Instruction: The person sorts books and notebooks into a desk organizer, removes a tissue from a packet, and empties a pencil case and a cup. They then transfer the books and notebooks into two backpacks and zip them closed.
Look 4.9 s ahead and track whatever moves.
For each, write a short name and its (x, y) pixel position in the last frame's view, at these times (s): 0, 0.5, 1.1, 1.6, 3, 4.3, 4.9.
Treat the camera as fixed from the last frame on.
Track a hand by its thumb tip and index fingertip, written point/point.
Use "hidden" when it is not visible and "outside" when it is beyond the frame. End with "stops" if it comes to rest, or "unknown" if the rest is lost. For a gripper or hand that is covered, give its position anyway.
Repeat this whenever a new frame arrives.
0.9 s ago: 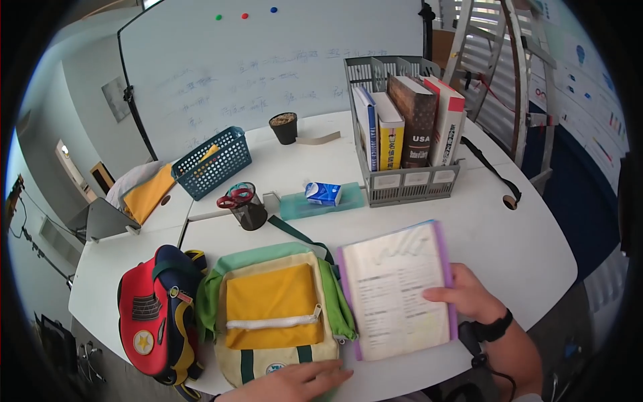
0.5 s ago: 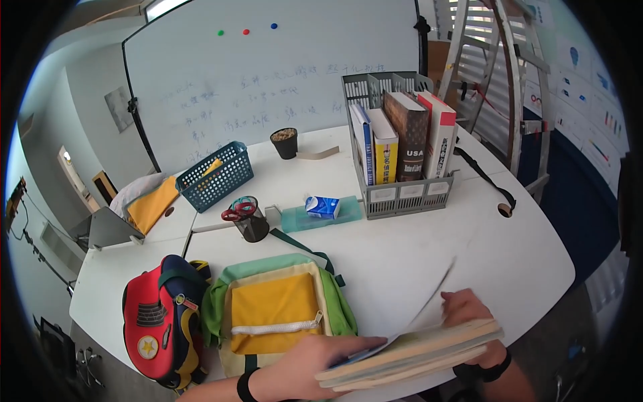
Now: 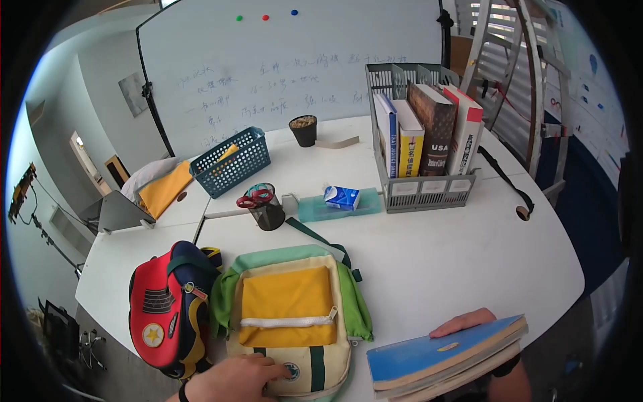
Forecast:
stack of books and notebooks with white, purple and blue covers: (447, 358) (445, 333) (436, 337) (424, 360) hidden hidden hidden
green and cream backpack with yellow pocket: (288, 315) (294, 322) (298, 325) (295, 332) (293, 324) (274, 323) (286, 323)
left hand: (283, 400)/(291, 374) (309, 394)/(316, 383) (301, 395)/(301, 384) (288, 372)/(288, 367) (221, 353)/(228, 336) (267, 399)/(258, 401) (255, 386)/(262, 379)
right hand: (467, 332)/(440, 334) (466, 359)/(462, 311) (478, 355)/(460, 316) (472, 363)/(456, 325) (331, 362)/(324, 324) (254, 382)/(292, 383) (295, 401)/(301, 396)

